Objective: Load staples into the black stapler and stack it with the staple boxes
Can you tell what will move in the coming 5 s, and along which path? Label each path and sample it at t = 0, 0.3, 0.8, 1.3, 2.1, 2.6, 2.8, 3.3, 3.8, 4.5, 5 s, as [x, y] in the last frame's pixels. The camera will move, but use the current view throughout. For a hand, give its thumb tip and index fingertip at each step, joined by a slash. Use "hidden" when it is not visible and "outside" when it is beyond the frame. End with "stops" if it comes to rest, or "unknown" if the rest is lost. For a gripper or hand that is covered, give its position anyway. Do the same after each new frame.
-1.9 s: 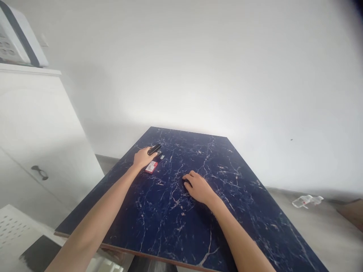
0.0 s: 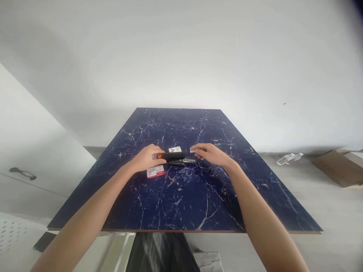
black stapler with orange button: [171, 157] [172, 157] [171, 156] [172, 157] [174, 157] [174, 157] [175, 157] [174, 157] [186, 159] [188, 161] [187, 162]
red and white staple box: [155, 172] [155, 172] [155, 172] [155, 172] [155, 172] [155, 172] [155, 172] [155, 172] [158, 170] [162, 167] [169, 173]
silver strip of staples: [192, 151] [189, 154] [186, 159] [189, 160] [190, 160] hidden hidden hidden hidden hidden hidden
left hand: [166, 160]/[166, 156] [167, 160]/[165, 156] [166, 160]/[165, 156] [164, 162]/[163, 155] [167, 163]/[168, 152] [167, 163]/[168, 152] [167, 163]/[168, 152] [167, 163]/[168, 152] [179, 170]/[179, 156] [163, 174]/[169, 163] [154, 166]/[161, 152]
right hand: [195, 151]/[190, 149] [190, 153]/[187, 153] [190, 160]/[188, 160] [198, 159]/[199, 159] [198, 162]/[195, 158] [195, 162]/[192, 158] [191, 161]/[190, 158] [194, 164]/[189, 159] [190, 153]/[193, 154] [186, 159]/[191, 155] [184, 160]/[190, 156]

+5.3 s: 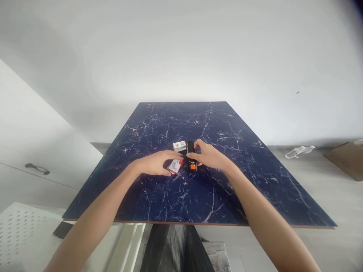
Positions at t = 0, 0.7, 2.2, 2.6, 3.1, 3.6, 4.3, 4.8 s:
red and white staple box: [174, 170] [184, 169] [183, 172] stops
red and white staple box: [176, 164] [183, 162] stops
left hand: [171, 171]/[183, 156] [184, 173]/[187, 153] [172, 153]/[187, 147] [174, 150]/[184, 145] [178, 152]/[183, 149] [182, 154]/[184, 149] [180, 153]/[183, 147] [180, 153]/[186, 149]

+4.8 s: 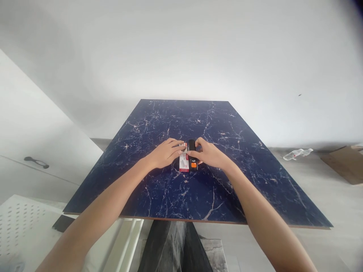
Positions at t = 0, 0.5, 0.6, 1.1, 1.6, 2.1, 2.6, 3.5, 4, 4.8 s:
black stapler with orange button: [192, 156] [193, 155] [193, 155] [226, 146] [259, 142] [256, 144] stops
red and white staple box: [184, 170] [185, 169] [184, 169] [218, 158] [245, 155] stops
red and white staple box: [184, 162] [185, 162] [185, 162] [218, 152] [245, 150] stops
small white box with black picture: [184, 147] [185, 149] [185, 149] [214, 141] [239, 140] stops
left hand: [182, 151]/[187, 147] [183, 175]/[184, 142] [183, 175]/[184, 142] [217, 164]/[213, 134] [239, 155]/[232, 131] [175, 150]/[184, 148] [180, 154]/[186, 151] [187, 161]/[190, 144] [194, 169]/[195, 148] [191, 162]/[197, 146]
right hand: [189, 152]/[197, 149] [190, 152]/[198, 149] [190, 152]/[197, 149] [223, 146]/[228, 140] [258, 141]/[264, 135] [181, 150]/[179, 146] [184, 154]/[178, 150] [189, 153]/[183, 138] [189, 146]/[185, 141] [189, 140]/[185, 140]

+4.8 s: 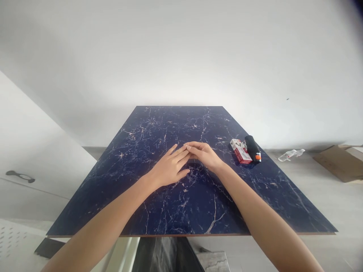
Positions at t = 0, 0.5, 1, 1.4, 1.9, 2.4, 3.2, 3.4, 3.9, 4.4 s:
black stapler with orange button: [253, 149] [253, 149] [253, 149] [253, 149] [253, 149] [252, 146] [173, 142] [138, 146] [134, 140] [146, 143]
red and white staple box: [243, 160] [243, 160] [243, 160] [243, 160] [243, 160] [245, 160] [166, 158] [129, 164] [125, 162] [120, 160]
red and white staple box: [243, 155] [243, 155] [243, 155] [243, 155] [243, 155] [245, 155] [165, 152] [131, 159] [128, 158] [125, 156]
small white box with black picture: [237, 145] [237, 145] [237, 145] [237, 145] [237, 145] [239, 144] [163, 141] [158, 142] [142, 142] [121, 144]
left hand: [190, 170]/[195, 153] [188, 167]/[196, 157] [165, 143]/[180, 136] [163, 141]/[175, 133] [175, 160]/[181, 144] [175, 164]/[182, 149] [150, 139]/[155, 136] [129, 137]/[136, 137] [140, 138]/[137, 136] [155, 157]/[159, 140]
right hand: [188, 147]/[183, 147] [188, 147]/[185, 149] [187, 147]/[187, 149] [184, 151]/[189, 155] [189, 151]/[193, 157] [259, 142]/[257, 144] [170, 145]/[175, 144] [137, 145]/[143, 146] unknown

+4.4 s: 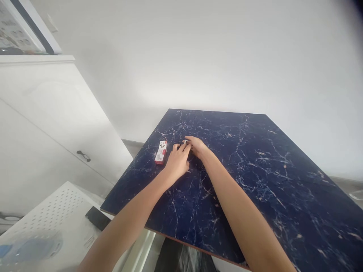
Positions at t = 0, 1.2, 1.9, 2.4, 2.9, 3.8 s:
black stapler with orange button: [179, 147] [182, 144] [168, 147] stops
red and white staple box: [160, 156] [160, 156] [155, 153] [178, 155] stops
left hand: [185, 161]/[191, 144] [181, 147]/[180, 136] [156, 160]/[156, 153] [180, 154]/[177, 150] [185, 156]/[191, 146] [225, 178]/[225, 170]
right hand: [185, 138]/[183, 140] [182, 144]/[184, 150] [173, 140]/[170, 142] [199, 123]/[188, 128] [244, 153]/[238, 153] [222, 184]/[219, 164]

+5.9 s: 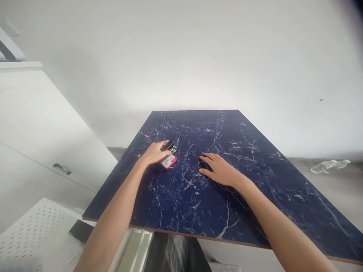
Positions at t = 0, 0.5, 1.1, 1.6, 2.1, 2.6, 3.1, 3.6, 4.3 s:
black stapler with orange button: [167, 147] [186, 164] [191, 162] [190, 164] [190, 164] [190, 164] [191, 163] [191, 164] [201, 160]
red and white staple box: [169, 161] [187, 177] [187, 177] [187, 177] [187, 177] [187, 177] [187, 177] [187, 177] [189, 181]
silver strip of staples: [174, 150] hidden hidden [181, 155] [188, 154] [198, 152] hidden hidden hidden
left hand: [170, 151]/[169, 141] [176, 145]/[180, 143] [185, 152]/[190, 150] [178, 149]/[183, 147] [177, 152]/[179, 153] [198, 156]/[200, 147] [192, 162]/[193, 159] [182, 172]/[184, 166] [187, 187]/[195, 168]
right hand: [200, 169]/[199, 156] [206, 165]/[199, 154] [202, 166]/[198, 162] [218, 160]/[215, 160] [214, 156]/[210, 154] [205, 163]/[200, 163] [208, 164]/[205, 165] [209, 171]/[206, 167] [209, 152]/[212, 160]

